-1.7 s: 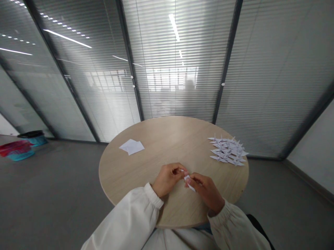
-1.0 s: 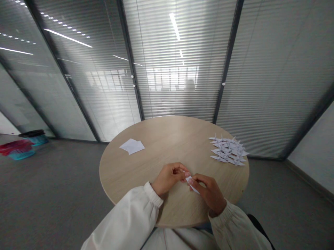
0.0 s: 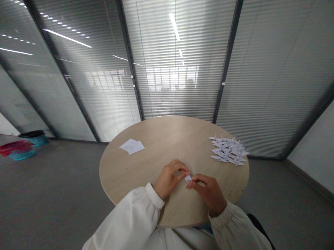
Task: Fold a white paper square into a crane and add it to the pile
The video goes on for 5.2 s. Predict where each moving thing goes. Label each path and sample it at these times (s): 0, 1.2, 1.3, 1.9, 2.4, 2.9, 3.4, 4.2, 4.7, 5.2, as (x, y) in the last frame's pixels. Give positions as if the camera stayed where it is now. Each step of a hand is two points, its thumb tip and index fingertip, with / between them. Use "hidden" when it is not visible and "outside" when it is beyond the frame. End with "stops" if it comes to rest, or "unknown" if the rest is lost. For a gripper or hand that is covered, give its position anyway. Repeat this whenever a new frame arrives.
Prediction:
white paper crane: (188, 178) (188, 175) (188, 175) (187, 176) (190, 175) (192, 175) (192, 178) (192, 172) stops
left hand: (190, 173)/(189, 174) (190, 170)/(190, 173) (190, 171)/(190, 174) (188, 169)/(188, 174) (189, 173)/(191, 171) (191, 177)/(194, 170) (191, 179)/(192, 173) (189, 171)/(189, 172) (190, 173)/(190, 173) (192, 176)/(192, 173)
right hand: (188, 182)/(188, 186) (189, 176)/(193, 184) (189, 176)/(192, 183) (193, 173)/(190, 183) (191, 176)/(191, 184) (196, 175)/(195, 185) (196, 176)/(195, 187) (194, 175)/(190, 173) (191, 176)/(193, 175) (191, 176)/(192, 177)

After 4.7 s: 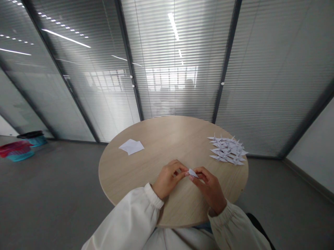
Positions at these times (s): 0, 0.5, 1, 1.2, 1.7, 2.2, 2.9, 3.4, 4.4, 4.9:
white paper crane: (192, 173) (192, 174) (190, 172) (189, 172) (189, 175) (188, 178) (187, 180) (187, 180) (186, 178) (188, 177)
right hand: (191, 176)/(192, 175) (190, 176)/(191, 177) (192, 176)/(193, 174) (192, 176)/(192, 177) (191, 177)/(191, 179) (190, 178)/(195, 175) (185, 183)/(186, 187) (185, 183)/(187, 192) (186, 184)/(186, 187) (189, 181)/(187, 185)

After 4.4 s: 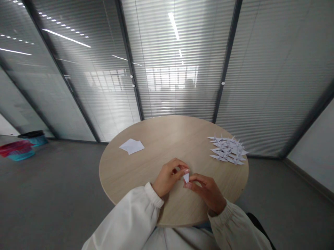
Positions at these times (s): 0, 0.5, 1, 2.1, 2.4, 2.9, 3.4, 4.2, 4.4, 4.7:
white paper crane: (186, 178) (188, 176) (192, 173) (188, 176) (187, 173) stops
right hand: (186, 184)/(186, 186) (190, 180)/(187, 185) (192, 177)/(191, 182) (192, 180)/(191, 183) (192, 180)/(191, 183) (192, 178)/(193, 183) (191, 178)/(192, 183) (190, 178)/(189, 181) (192, 176)/(191, 169) (192, 179)/(191, 174)

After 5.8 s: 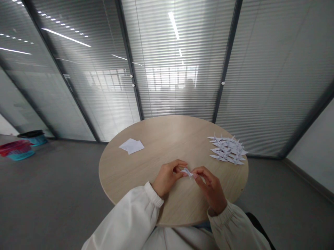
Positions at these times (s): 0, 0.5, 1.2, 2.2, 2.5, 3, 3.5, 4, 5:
white paper crane: (188, 172) (189, 172) (189, 174) (192, 179) (194, 189) (192, 189) (192, 187) (192, 188) (194, 181)
left hand: (187, 175)/(187, 167) (188, 174)/(186, 164) (189, 176)/(188, 166) (192, 175)/(187, 183) (191, 185)/(188, 193) (186, 184)/(184, 193) (182, 184)/(179, 192) (179, 185)/(177, 194) (189, 169)/(192, 168)
right hand: (194, 174)/(193, 176) (198, 172)/(196, 173) (194, 173)/(194, 172) (195, 177)/(195, 187) (199, 189)/(197, 196) (199, 189)/(197, 197) (202, 186)/(201, 199) (205, 185)/(205, 200) (197, 172)/(197, 183)

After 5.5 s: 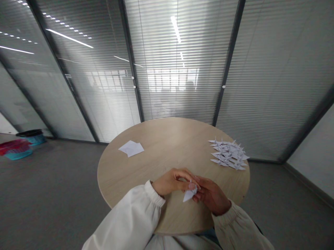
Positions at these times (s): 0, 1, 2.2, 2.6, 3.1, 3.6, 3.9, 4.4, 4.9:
white paper crane: (191, 192) (188, 189) (188, 186) (186, 182) stops
left hand: (194, 188)/(197, 188) (193, 186)/(191, 188) (195, 183)/(190, 185) (192, 176)/(187, 179) (193, 176)/(188, 179) (193, 177)/(188, 179) (193, 176)/(189, 180) (193, 176)/(192, 181) (194, 176)/(192, 181)
right hand: (195, 178)/(195, 187) (194, 184)/(191, 184) (195, 183)/(193, 185) (196, 181)/(190, 178) (196, 180)/(191, 179) (197, 182)/(192, 180) (196, 180)/(192, 180) (195, 179)/(193, 184) (197, 179)/(194, 185)

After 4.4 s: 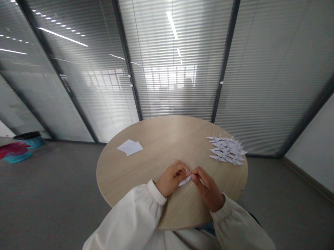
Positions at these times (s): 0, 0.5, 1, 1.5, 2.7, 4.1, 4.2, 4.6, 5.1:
white paper crane: (185, 179) (187, 179) (186, 181) (187, 178) (193, 174) (194, 169) (198, 167) (225, 161) (227, 163)
left hand: (191, 173)/(190, 177) (192, 172)/(191, 178) (190, 171)/(189, 180) (190, 170)/(190, 175) (194, 178)/(191, 167) (187, 167)/(185, 162) (185, 166)/(184, 161) stops
right hand: (193, 175)/(191, 180) (196, 175)/(192, 181) (192, 177)/(191, 182) (193, 176)/(192, 179) (200, 170)/(199, 178) (201, 172)/(199, 175) (205, 170)/(204, 174) (229, 165)/(229, 169) (232, 166)/(231, 169)

